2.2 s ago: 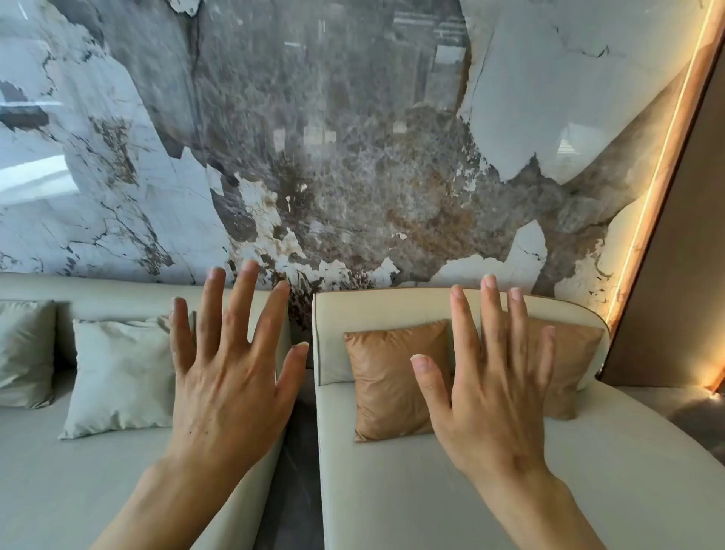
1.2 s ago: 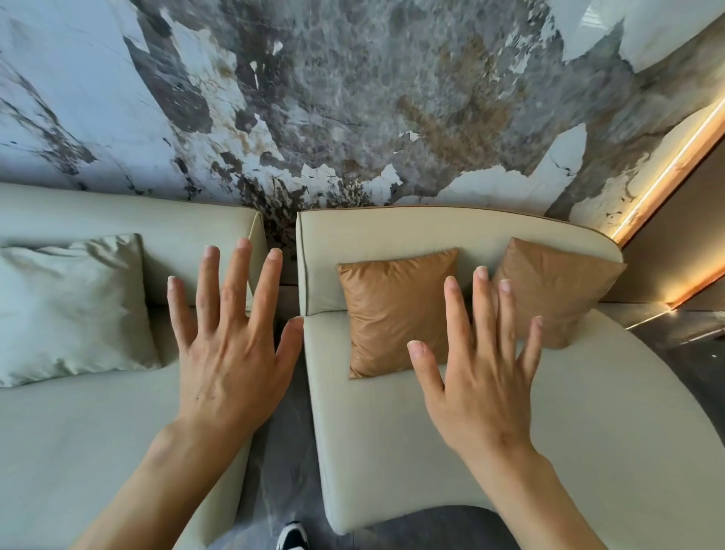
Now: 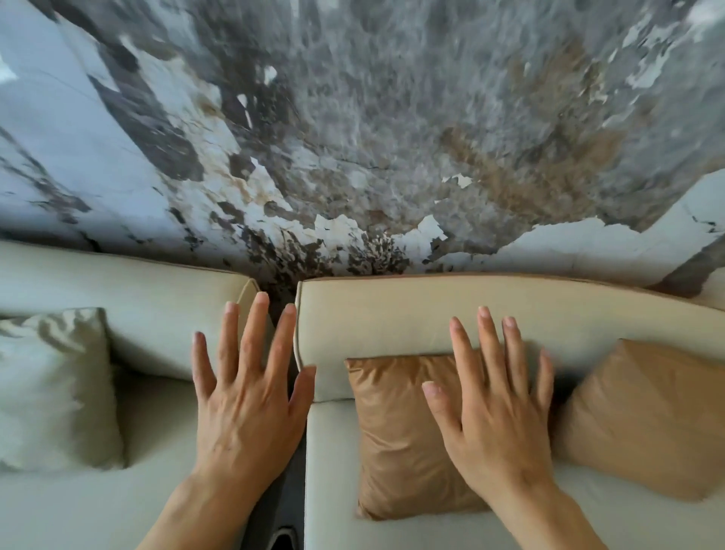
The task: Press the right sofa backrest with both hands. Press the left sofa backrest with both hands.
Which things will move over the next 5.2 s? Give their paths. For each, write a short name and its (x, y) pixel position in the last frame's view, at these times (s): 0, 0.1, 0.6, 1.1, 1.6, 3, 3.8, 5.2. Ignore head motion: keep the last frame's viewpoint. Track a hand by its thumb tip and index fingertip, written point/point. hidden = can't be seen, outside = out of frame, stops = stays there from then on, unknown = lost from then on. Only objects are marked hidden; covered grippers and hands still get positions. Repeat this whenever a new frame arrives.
cream chaise sofa with rounded seat: (566, 488) (566, 488) (566, 488) (473, 319) (477, 297) (499, 291) (391, 349) (391, 349)
left hand: (306, 364)/(283, 305) (312, 353)/(294, 304) (342, 326)/(331, 299) (347, 316)/(338, 289) (354, 281)/(347, 256) (357, 266)/(348, 243) (334, 252)/(325, 205) unknown
right hand: (431, 374)/(459, 317) (411, 357)/(436, 313) (398, 330)/(414, 303) (399, 314)/(413, 289) (403, 282)/(418, 263) (401, 274)/(419, 257) (426, 258)/(464, 232) unknown

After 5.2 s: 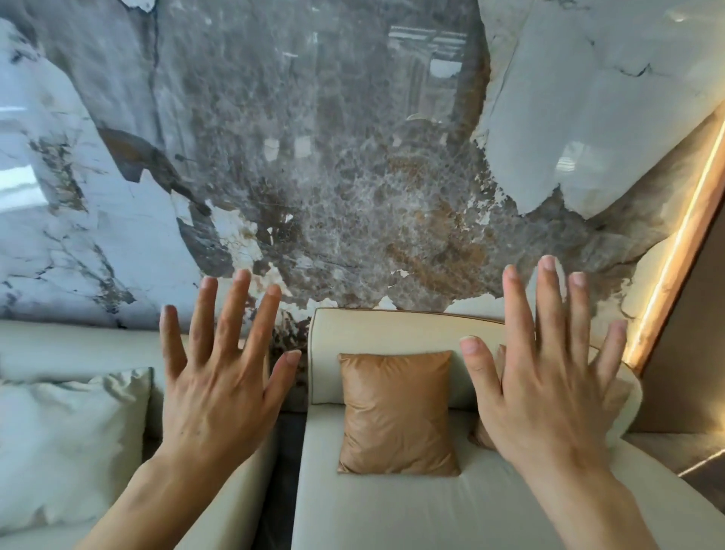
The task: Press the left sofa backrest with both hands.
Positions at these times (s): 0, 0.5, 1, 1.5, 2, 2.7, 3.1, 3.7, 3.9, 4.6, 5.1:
cream sofa with curved armrest: (113, 454) (113, 454) (113, 454) (113, 454) (113, 454) (113, 454) (180, 391) (193, 360) (194, 352) (193, 331) (193, 329)
left hand: (289, 351)/(266, 288) (75, 402)/(21, 326) outside outside outside (146, 357)/(146, 343) (167, 361)/(164, 343) (180, 342)/(176, 326) (182, 339)/(178, 324) (186, 330)/(180, 317) (187, 329)/(182, 315)
right hand: (472, 330)/(515, 269) (295, 346)/(333, 278) (184, 350)/(224, 281) (55, 346)/(111, 285) (58, 328)/(108, 289) (188, 356)/(211, 336) (198, 363)/(218, 347) (213, 343)/(228, 326) (214, 340)/(229, 323) (218, 331)/(232, 315) (220, 328)/(233, 312)

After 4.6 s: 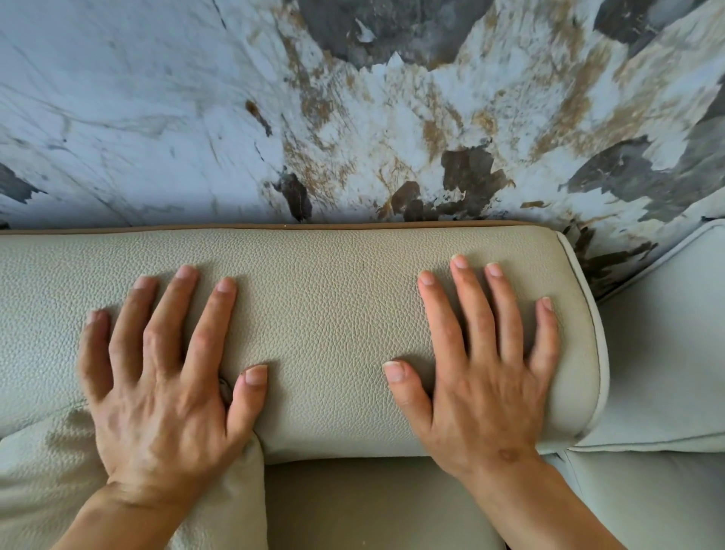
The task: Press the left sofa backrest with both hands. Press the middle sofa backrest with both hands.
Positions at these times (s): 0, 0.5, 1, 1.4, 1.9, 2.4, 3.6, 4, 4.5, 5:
cream sofa with curved armrest: (300, 380) (304, 378) (289, 400) outside stops
left hand: (256, 351)/(214, 282) (255, 335)/(219, 267) (247, 353)/(203, 281) (202, 437)/(125, 296) unknown
right hand: (395, 346)/(433, 268) (392, 328)/(427, 252) (390, 333)/(428, 256) (461, 413)/(504, 269) unknown

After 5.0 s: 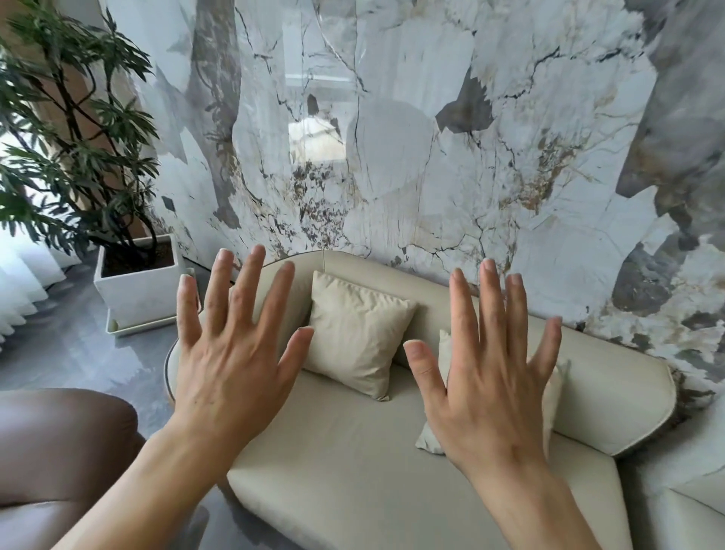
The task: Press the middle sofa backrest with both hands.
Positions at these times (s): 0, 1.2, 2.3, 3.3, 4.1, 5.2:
cream sofa with curved armrest: (379, 442) (379, 442) (379, 442) (341, 255) (351, 248) (352, 244)
left hand: (300, 327)/(275, 267) (257, 202)/(258, 169) (297, 227)/(298, 209) (336, 272)/(336, 260) (341, 267)/(343, 255) (342, 259)/(344, 250)
right hand: (417, 335)/(461, 274) (299, 207)/(338, 179) (325, 224)/(350, 216) (355, 281)/(372, 273) (361, 279)/(377, 269) (360, 270)/(376, 265)

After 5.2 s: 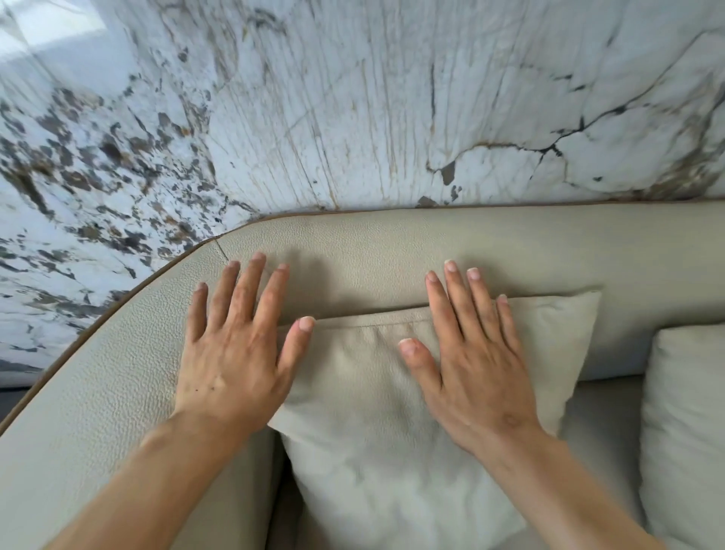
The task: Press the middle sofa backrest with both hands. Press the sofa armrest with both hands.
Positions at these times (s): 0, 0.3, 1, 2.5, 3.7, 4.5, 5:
left hand: (304, 318)/(278, 268) (269, 393)/(237, 304) unknown
right hand: (409, 332)/(433, 275) (459, 395)/(486, 306) unknown

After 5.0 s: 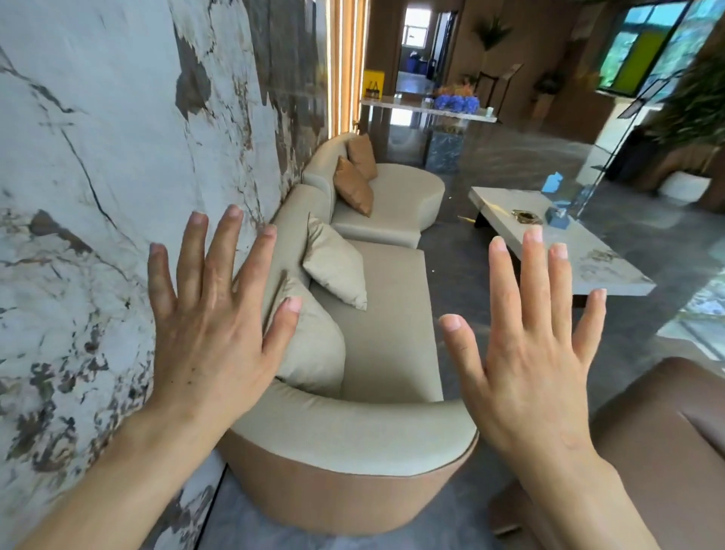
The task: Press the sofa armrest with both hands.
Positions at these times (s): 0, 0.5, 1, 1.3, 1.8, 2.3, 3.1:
cream sofa with curved armrest: (362, 340) (362, 340) (362, 340) (359, 355) (365, 355) (367, 333) (365, 318)
left hand: (291, 292)/(258, 225) (304, 409)/(291, 369) (307, 429)/(299, 407) (303, 424)/(302, 404) (305, 413)/(306, 395) (313, 377)/(313, 363) (320, 368)/(315, 355)
right hand: (453, 310)/(504, 243) (390, 413)/(416, 375) (347, 442)/(365, 417) (350, 437)/(363, 418) (353, 427)/(364, 405) (358, 391)/(368, 374) (357, 379)/(371, 363)

